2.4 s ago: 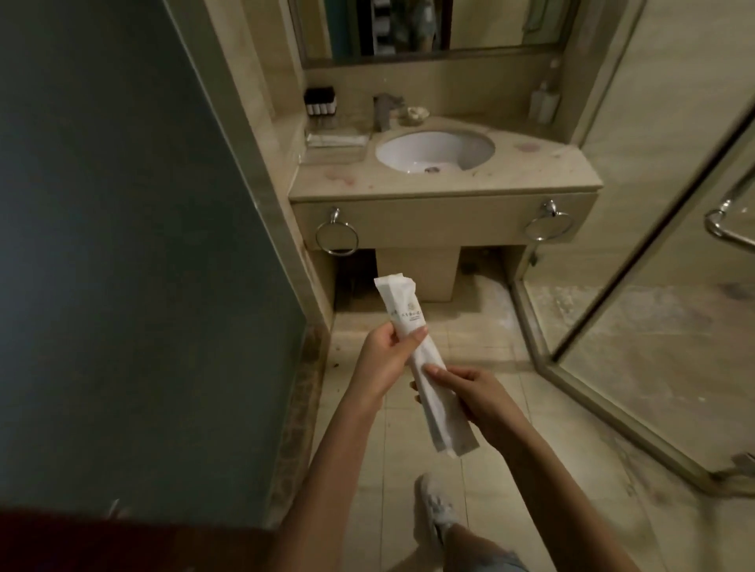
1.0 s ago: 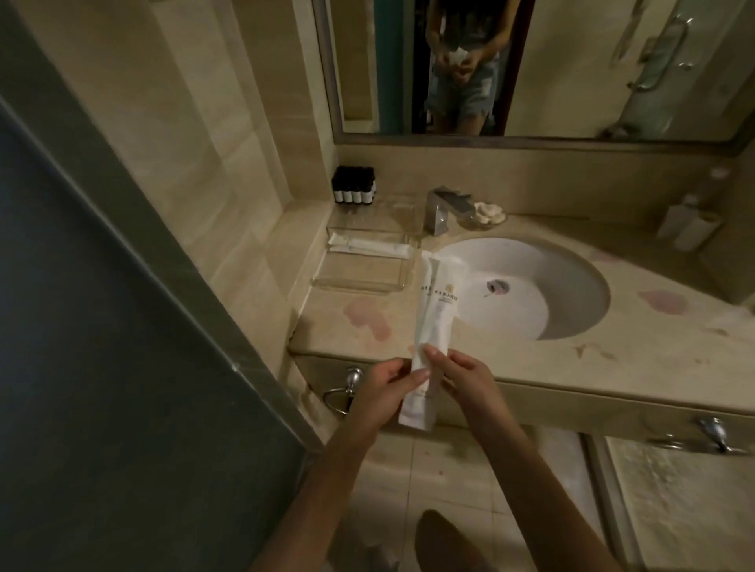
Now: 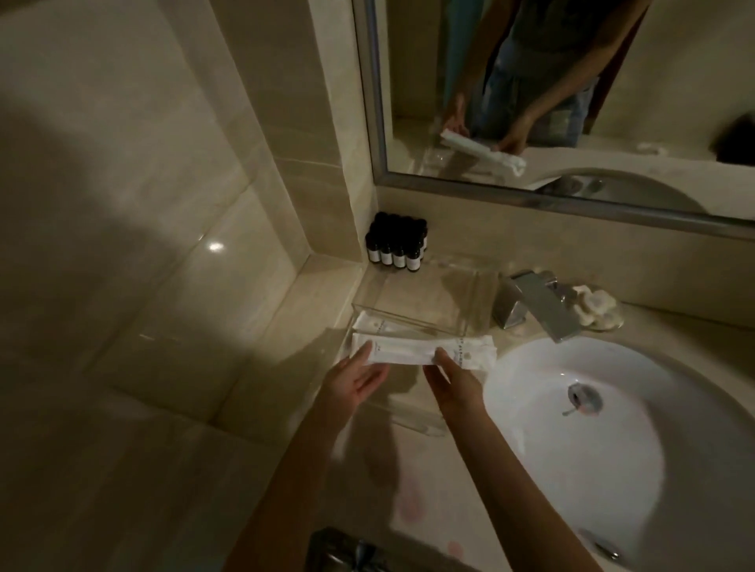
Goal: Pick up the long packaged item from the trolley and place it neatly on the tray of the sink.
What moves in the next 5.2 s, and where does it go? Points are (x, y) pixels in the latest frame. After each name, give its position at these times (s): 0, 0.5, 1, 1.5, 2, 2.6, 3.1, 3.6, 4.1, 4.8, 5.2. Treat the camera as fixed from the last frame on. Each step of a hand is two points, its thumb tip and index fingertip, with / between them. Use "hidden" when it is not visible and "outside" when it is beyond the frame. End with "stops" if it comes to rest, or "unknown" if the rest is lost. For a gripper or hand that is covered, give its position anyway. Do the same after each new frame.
long white packet: (422, 351) (408, 354) (409, 337) (413, 335) (409, 338) (408, 353) (405, 352) stops
left hand: (369, 353)/(378, 350) (380, 344)/(381, 346) (383, 332)/(383, 336) (383, 334)/(387, 335) (377, 340)/(378, 339) (376, 355)/(379, 348) (378, 356)/(382, 349) (384, 355)/(386, 351) (373, 349)/(374, 350) (375, 360)/(371, 356) (350, 427)/(348, 419)
right hand: (434, 354)/(443, 345) (428, 343)/(408, 361) (414, 344)/(422, 344) (419, 339)/(424, 350) (419, 342)/(425, 347) (414, 363)/(418, 367) (410, 363)/(411, 371) (423, 365)/(416, 368) (415, 362)/(409, 366) (435, 363)/(428, 363) (411, 388)/(400, 385)

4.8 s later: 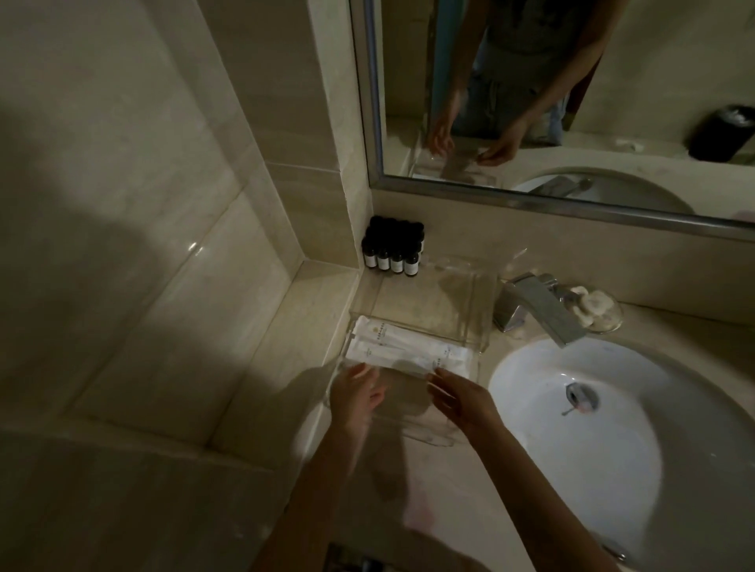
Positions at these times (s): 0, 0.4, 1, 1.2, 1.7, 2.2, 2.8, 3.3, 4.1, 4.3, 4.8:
left hand: (379, 373)/(374, 368) (357, 445)/(355, 437) outside unknown
right hand: (440, 373)/(433, 373) (420, 403)/(408, 400) outside outside unknown

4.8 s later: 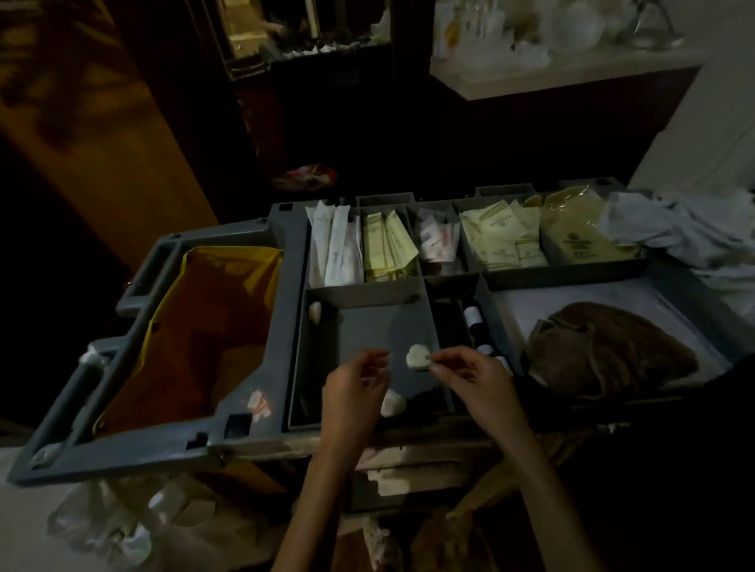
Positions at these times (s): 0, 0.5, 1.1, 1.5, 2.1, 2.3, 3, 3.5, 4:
pale yellow striped packet: (375, 244) (375, 244) (372, 234) (360, 221) (345, 229) (337, 233) (337, 235) (339, 234) (385, 249)
pale yellow striped packet: hidden hidden hidden hidden (360, 220) (360, 220) (371, 232) (358, 219) (397, 239)
left hand: (387, 371)/(392, 354) (345, 267)/(348, 253) (349, 268)/(350, 255) (340, 248)/(337, 238) (346, 247)/(345, 245) (337, 249)/(335, 247) (336, 250)/(334, 245) (344, 250)/(340, 243) (393, 278)/(386, 252)
right hand: (432, 367)/(429, 360) (388, 252)/(388, 250) (371, 248)/(384, 247) (363, 246)/(364, 248) (355, 253)/(351, 256) (375, 247)/(371, 244) (379, 255)/(388, 251) (362, 253)/(366, 249) (399, 278)/(403, 274)

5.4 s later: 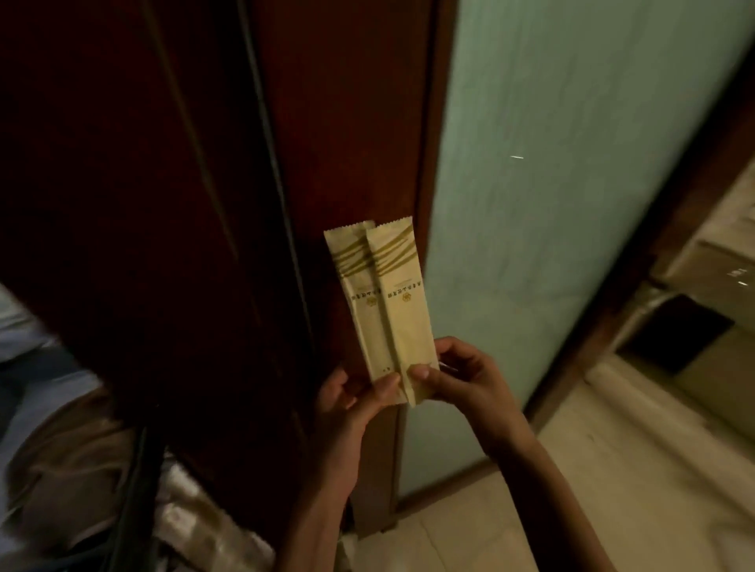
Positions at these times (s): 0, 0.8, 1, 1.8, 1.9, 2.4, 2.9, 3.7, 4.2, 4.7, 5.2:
pale yellow striped packet: (365, 315) (614, 330) (642, 357) (716, 377) (719, 372) outside outside outside outside outside outside
pale yellow striped packet: (405, 310) (698, 355) (709, 385) outside outside outside outside outside outside outside outside
left hand: (396, 376)/(372, 351) (612, 397)/(619, 372) (627, 419)/(636, 395) (710, 426)/(708, 418) (714, 419)/(714, 411) outside outside outside outside outside outside
right hand: (415, 375)/(416, 360) (653, 400)/(655, 393) (661, 427)/(670, 420) (722, 433)/(730, 432) (724, 425)/(730, 428) outside outside outside outside outside outside

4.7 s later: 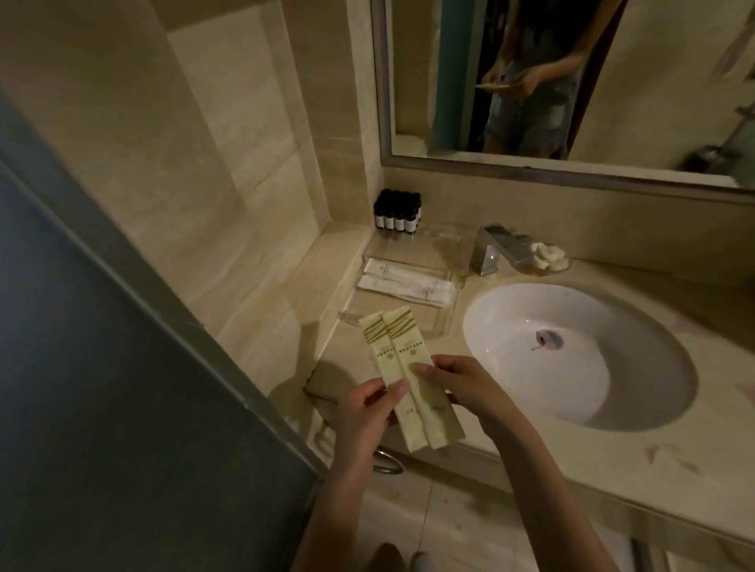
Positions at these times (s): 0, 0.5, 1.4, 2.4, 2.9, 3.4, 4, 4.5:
pale yellow striped packet: (392, 380) (394, 315) (364, 319) (360, 327) (372, 318) (384, 310) (379, 315) (377, 315)
pale yellow striped packet: (422, 376) (413, 311) (381, 307) (375, 314) hidden hidden hidden hidden
left hand: (403, 383)/(403, 379) (404, 320)/(403, 315) (369, 324)/(366, 321) (365, 330)/(361, 330) (379, 322)/(377, 324) (386, 327)/(383, 321) (384, 328)/(382, 320) (365, 316)/(371, 320)
right hand: (414, 362)/(408, 372) (407, 303)/(405, 307) (385, 302)/(379, 299) (374, 309)/(372, 310) (378, 313)/(374, 312) (393, 303)/(390, 302) (385, 311)/(379, 310) (382, 317)/(379, 316)

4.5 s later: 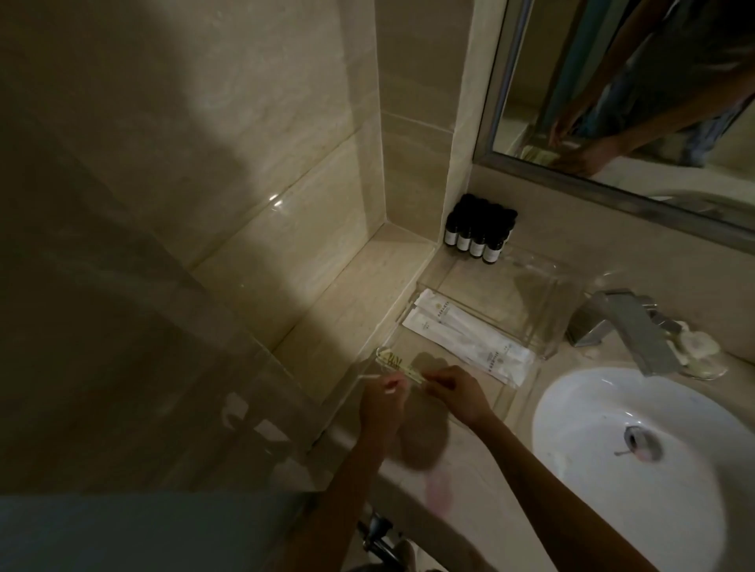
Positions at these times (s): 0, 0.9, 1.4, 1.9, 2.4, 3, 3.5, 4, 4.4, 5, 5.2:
pale yellow striped packet: (419, 380) (437, 391) (437, 391) (437, 391) hidden hidden hidden hidden hidden hidden hidden
left hand: (402, 383)/(409, 390) (428, 398)/(434, 386) (404, 547)/(407, 525) outside unknown
right hand: (425, 385)/(422, 378) (493, 393)/(487, 383) (471, 529)/(465, 522) outside outside unknown

